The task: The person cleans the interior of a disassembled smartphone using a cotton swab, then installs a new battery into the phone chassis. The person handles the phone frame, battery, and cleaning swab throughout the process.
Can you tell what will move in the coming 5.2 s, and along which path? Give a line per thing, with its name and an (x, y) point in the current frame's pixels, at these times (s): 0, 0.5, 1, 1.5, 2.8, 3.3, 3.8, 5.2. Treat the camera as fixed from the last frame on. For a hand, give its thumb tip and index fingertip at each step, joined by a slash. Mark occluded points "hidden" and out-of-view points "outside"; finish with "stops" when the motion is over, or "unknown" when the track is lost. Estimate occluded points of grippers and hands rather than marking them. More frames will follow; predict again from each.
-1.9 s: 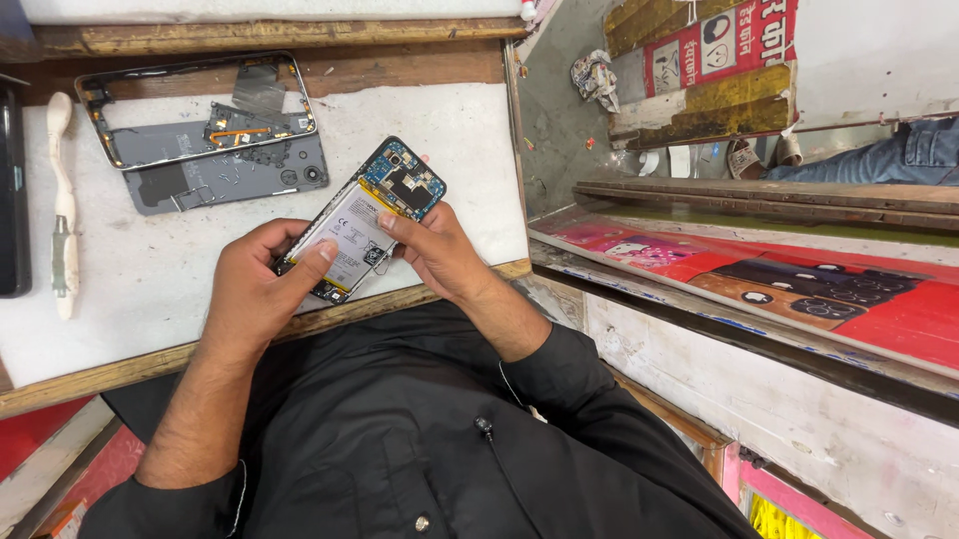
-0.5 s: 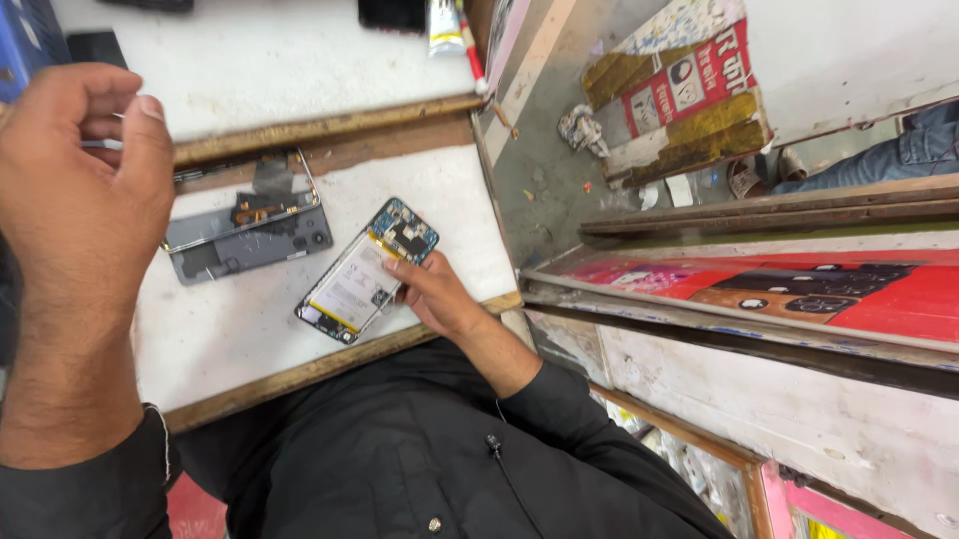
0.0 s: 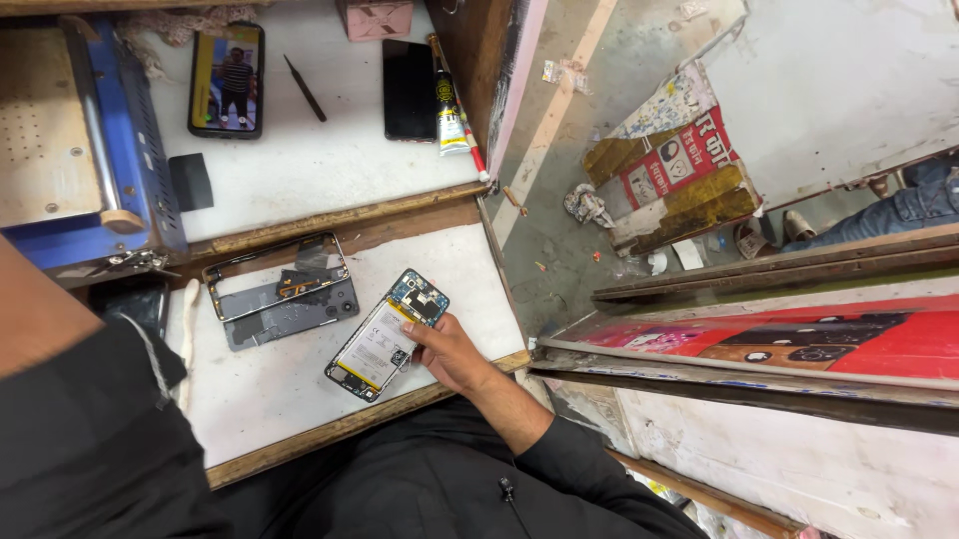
opened smartphone with exposed battery: (387, 335) (372, 329) (375, 338) (374, 333) (270, 359) (275, 362) (235, 365) (346, 355)
flat yellow box: hidden hidden hidden hidden hidden outside (357, 345) (346, 353)
left hand: (124, 125)/(118, 104) (188, 193)/(184, 174) (189, 428)/(189, 420) (204, 421)/(203, 409) (262, 380)/(267, 359) (265, 390)/(269, 369) (222, 392)/(223, 370) (341, 408)/(296, 351)

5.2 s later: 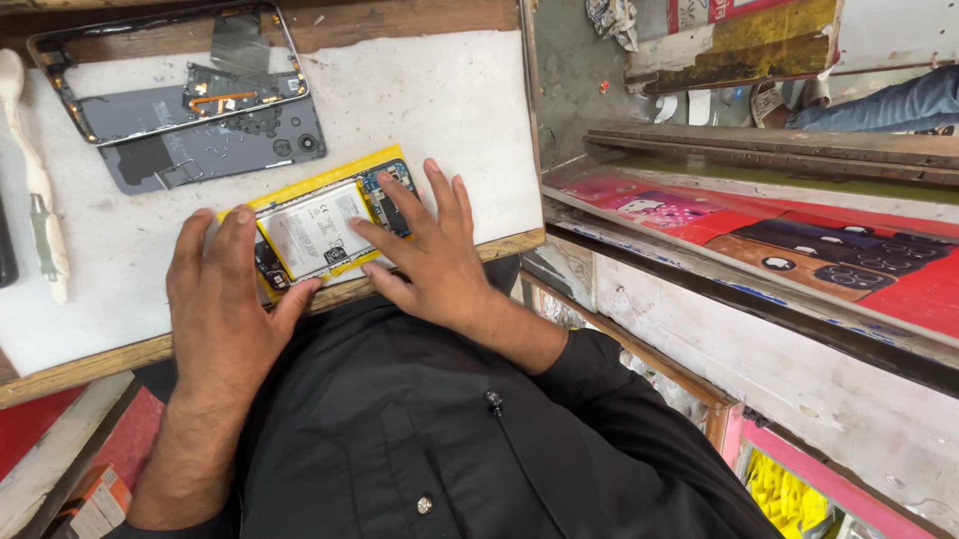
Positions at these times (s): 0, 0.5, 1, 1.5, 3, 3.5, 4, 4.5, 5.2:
white charging cable: hidden hidden hidden hidden (194, 375) (50, 404) (231, 264) (243, 257) (244, 256)
left hand: (314, 286)/(251, 210) (300, 285)/(265, 244) (15, 280)/outside (189, 348)/(183, 325) (112, 347)/(93, 318) (331, 345)/(331, 304) (225, 281)/(220, 264) (232, 273)/(228, 254) (229, 266)/(232, 251)
right hand: (371, 271)/(357, 224) (355, 250)/(351, 226) (346, 253)/(358, 229) (351, 258)/(350, 233) (415, 356)/(406, 348) (356, 340)/(338, 322) (434, 225)/(418, 202) (440, 212)/(427, 188) (436, 228)/(429, 202)

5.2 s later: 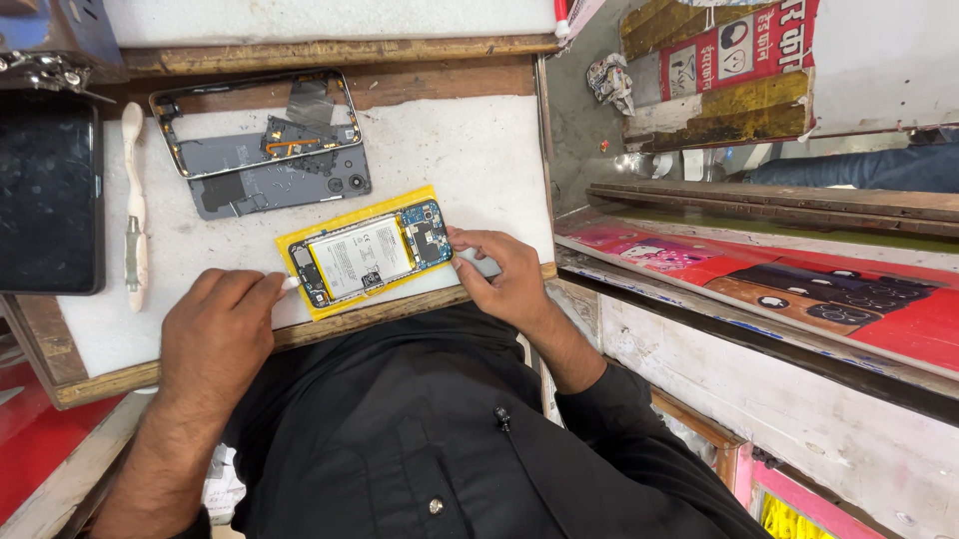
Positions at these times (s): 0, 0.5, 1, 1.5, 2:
white charging cable: (288, 283) (252, 302) stops
hollow phone frame: (256, 124) (267, 122) (269, 127) (390, 201) (471, 134)
left hand: (274, 292)/(278, 279) (217, 206)/(210, 186) (214, 192)/(212, 188) (300, 248)/(310, 233) (295, 164)/(287, 136)
right hand: (460, 260)/(455, 236) (478, 238)/(471, 215) (473, 227)/(463, 209) (464, 191)/(462, 159) (531, 165)/(524, 151)

